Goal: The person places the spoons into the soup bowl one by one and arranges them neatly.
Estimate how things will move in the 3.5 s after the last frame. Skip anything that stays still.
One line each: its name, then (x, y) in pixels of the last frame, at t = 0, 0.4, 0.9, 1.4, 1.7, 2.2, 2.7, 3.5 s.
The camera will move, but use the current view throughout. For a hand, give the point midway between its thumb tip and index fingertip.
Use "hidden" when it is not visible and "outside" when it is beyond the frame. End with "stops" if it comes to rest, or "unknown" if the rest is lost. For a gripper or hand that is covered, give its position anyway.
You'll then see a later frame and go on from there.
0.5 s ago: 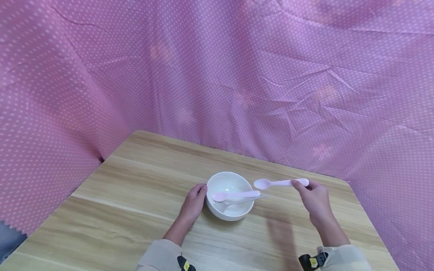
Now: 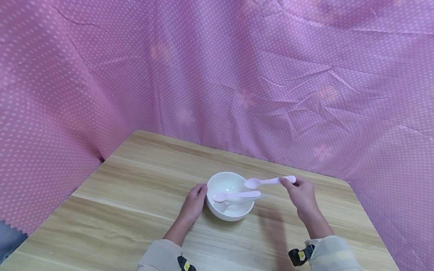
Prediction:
pink plastic spoon: (270, 181) (262, 181) (258, 181) (253, 182) (250, 183) (245, 182) (241, 182) (239, 185)
right hand: (278, 179) (270, 178) (265, 178) (259, 178) (257, 179) (252, 178) (247, 178) (246, 182)

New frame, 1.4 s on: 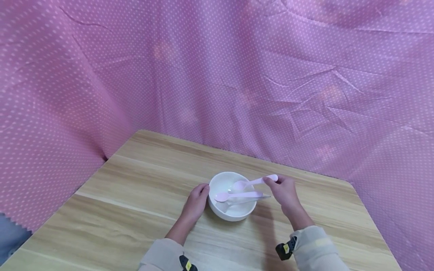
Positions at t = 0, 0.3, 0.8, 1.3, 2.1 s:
pink plastic spoon: (255, 182) (252, 183) (247, 183) (243, 183) (241, 185)
right hand: (262, 179) (259, 179) (254, 178) (249, 178) (248, 182)

